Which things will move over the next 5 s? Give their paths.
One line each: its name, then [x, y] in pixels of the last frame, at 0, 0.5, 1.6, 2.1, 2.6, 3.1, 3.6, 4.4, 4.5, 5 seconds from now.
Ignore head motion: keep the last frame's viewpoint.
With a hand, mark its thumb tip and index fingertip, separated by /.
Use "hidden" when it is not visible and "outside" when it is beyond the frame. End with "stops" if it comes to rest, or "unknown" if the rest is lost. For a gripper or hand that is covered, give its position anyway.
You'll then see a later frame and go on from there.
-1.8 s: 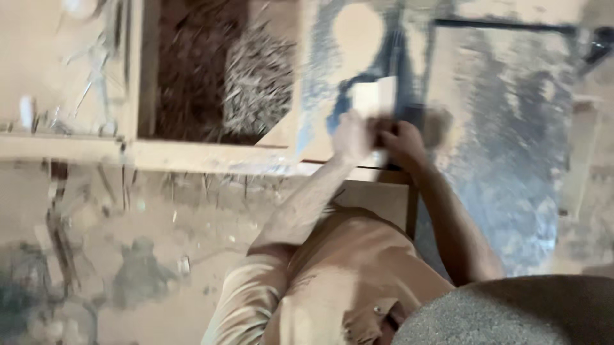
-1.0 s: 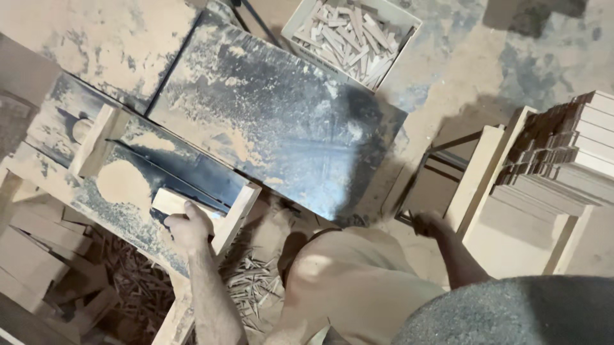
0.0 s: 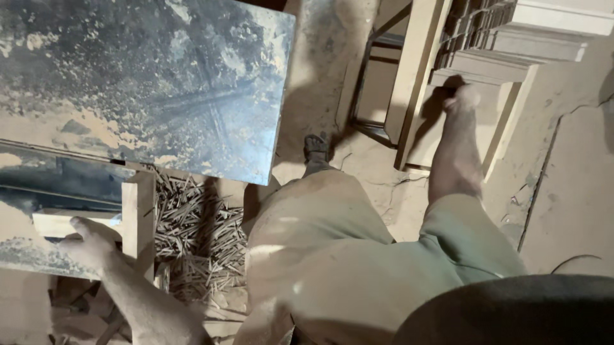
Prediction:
bundle of thin wooden boards: [468, 80] [466, 83] [453, 90] [482, 92] [272, 87] [242, 83] [234, 89] [211, 51] [208, 67] [178, 85]
left hand: [74, 220]/[78, 234] [70, 218]/[69, 235] [79, 212]/[81, 225] [82, 215]/[88, 226] [87, 212]/[97, 226] [103, 195]/[107, 212] [102, 187]/[103, 205] [100, 181]/[100, 199] stops
right hand: [459, 75]/[455, 65] [462, 70]/[455, 64] [458, 78]/[452, 67] [486, 92]/[477, 89] [289, 90]/[285, 86] [272, 72]/[257, 79] [252, 80]/[226, 76] [222, 77]/[207, 60] [220, 75]/[208, 60] [212, 76]/[181, 60]

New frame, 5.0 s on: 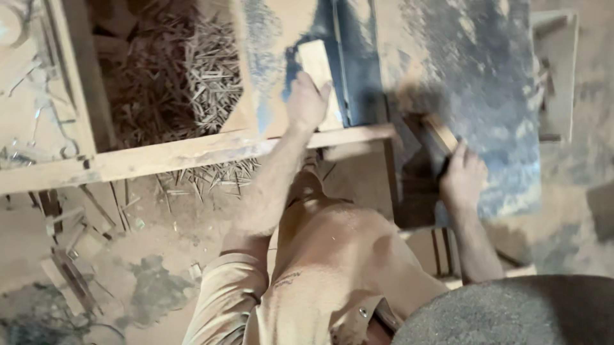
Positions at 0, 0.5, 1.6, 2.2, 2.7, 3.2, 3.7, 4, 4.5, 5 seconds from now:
table saw sled with wooden fences: [312, 43] [312, 43] [312, 43] [314, 45] outside outside outside outside [310, 13] [313, 37]
bundle of thin wooden boards: [443, 137] [345, 59] [339, 72] [340, 81] [331, 10] [335, 13] outside outside [335, 46] [340, 67]
left hand: [330, 83]/[307, 81] [332, 93]/[310, 91] [329, 59]/[328, 47] [335, 88]/[306, 88] [327, 21]/[298, 22] [327, 13]/[296, 11] outside outside [338, 57]/[311, 58] [344, 84]/[317, 82]
right hand: [455, 158]/[465, 137] [359, 80]/[357, 75] [352, 107]/[353, 101] [345, 103]/[354, 106] [344, 42]/[349, 45] [371, 72]/[370, 66] [370, 25]/[368, 24] outside [376, 92]/[387, 97] [402, 13]/[409, 12]

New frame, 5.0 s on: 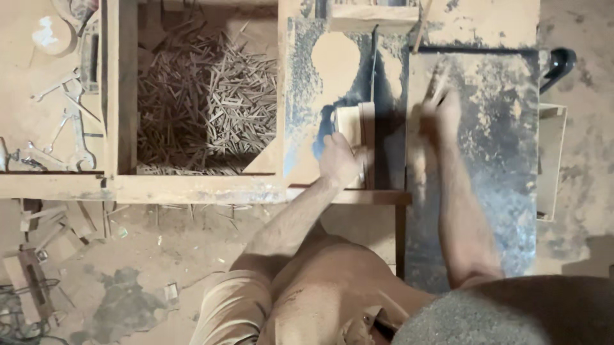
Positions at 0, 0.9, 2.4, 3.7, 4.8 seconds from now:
bundle of thin wooden boards: hidden hidden hidden outside [445, 229]
thin wooden offcut strips: [436, 84] [385, 108] hidden hidden hidden
left hand: [366, 149]/[341, 142] [369, 148]/[352, 138] [332, 141]/[311, 141] [308, 114]/[283, 107] [348, 137]/[323, 129]
right hand: [425, 96]/[432, 96] [394, 127]/[395, 126] [407, 330]/[401, 338] outside [441, 244]/[451, 237]

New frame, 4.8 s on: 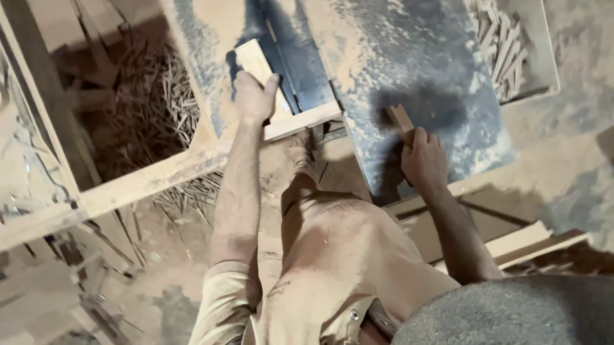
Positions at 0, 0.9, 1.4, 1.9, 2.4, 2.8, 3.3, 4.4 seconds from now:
table saw sled with wooden fences: [249, 44] [249, 44] [249, 44] [249, 44] [248, 44] [253, 49] outside outside
bundle of thin wooden boards: [408, 129] [401, 100] [288, 74] [290, 78] [289, 76] [286, 77] [269, 18] outside
left hand: [276, 78]/[250, 81] [287, 79]/[261, 83] [267, 76]/[246, 66] [275, 56]/[268, 42] [274, 54]/[246, 42] [289, 88]/[263, 95] [268, 26]/[243, 36] outside
right hand: [410, 146]/[417, 135] [410, 108]/[412, 92] [295, 73]/[296, 65] [311, 100]/[314, 90] [304, 91]/[309, 87] [306, 101]/[316, 100] [293, 42]/[298, 45] outside

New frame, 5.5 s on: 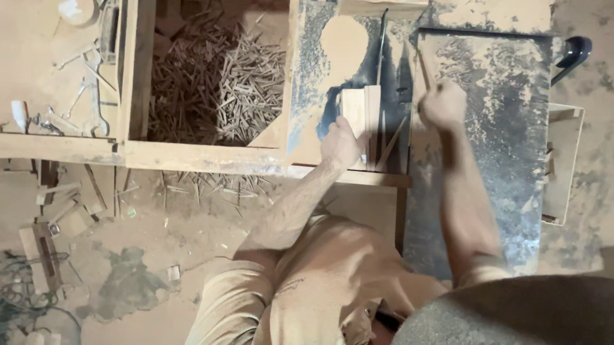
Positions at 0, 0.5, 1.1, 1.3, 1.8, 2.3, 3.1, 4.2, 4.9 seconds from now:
bundle of thin wooden boards: [371, 127] [371, 127] [424, 133] [442, 135] [491, 140] hidden hidden hidden hidden
bundle of thin wooden boards: hidden hidden hidden hidden hidden hidden outside [454, 247] [467, 210]
thin wooden offcut strips: [425, 75] [418, 119] [218, 35] hidden hidden hidden hidden hidden hidden
left hand: [369, 133]/[343, 126] [373, 136]/[350, 129] [335, 114]/[313, 109] [318, 116]/[296, 111] [360, 128]/[339, 124] [334, 124]/[314, 123] [319, 107]/[296, 105] [344, 123]/[322, 117] [355, 127]/[331, 123]
right hand: [426, 93]/[428, 95] [419, 142]/[421, 136] [318, 66]/[324, 52] [305, 83]/[310, 79] [464, 169]/[462, 167] [404, 305]/[400, 309] outside [444, 276]/[447, 277] [448, 216]/[465, 209]

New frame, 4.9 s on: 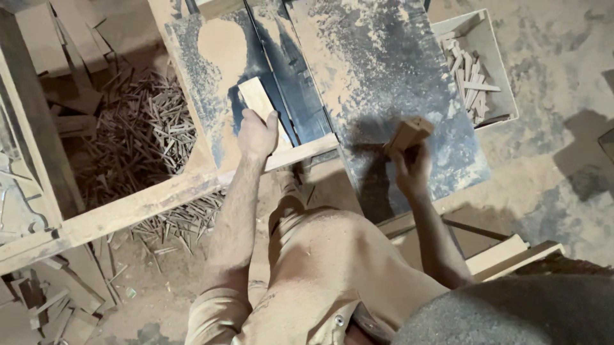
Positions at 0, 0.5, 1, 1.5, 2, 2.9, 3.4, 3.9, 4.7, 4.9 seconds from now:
table saw sled with wooden fences: [251, 81] [251, 81] [251, 81] [251, 81] [251, 81] [235, 34] [236, 41] [229, 25] stops
bundle of thin wooden boards: [408, 137] [391, 124] [287, 109] [291, 114] [290, 112] [269, 59] [270, 54] [266, 34] [270, 57] [267, 53]
left hand: [275, 112]/[253, 118] [280, 117]/[259, 121] [260, 105]/[243, 98] [274, 94]/[269, 80] [271, 90]/[254, 76] [261, 57]/[237, 62] [259, 48]/[228, 48] [249, 17]/[231, 29] [264, 58]/[235, 62] [260, 55]/[232, 58]
right hand: [397, 151]/[407, 137] [403, 140]/[407, 123] [299, 113]/[297, 107] [306, 129]/[308, 122] [299, 122]/[303, 120] [283, 69]/[288, 73] [306, 84]/[304, 83] [303, 54]/[293, 54] [314, 99]/[306, 94] [310, 94]/[305, 92]

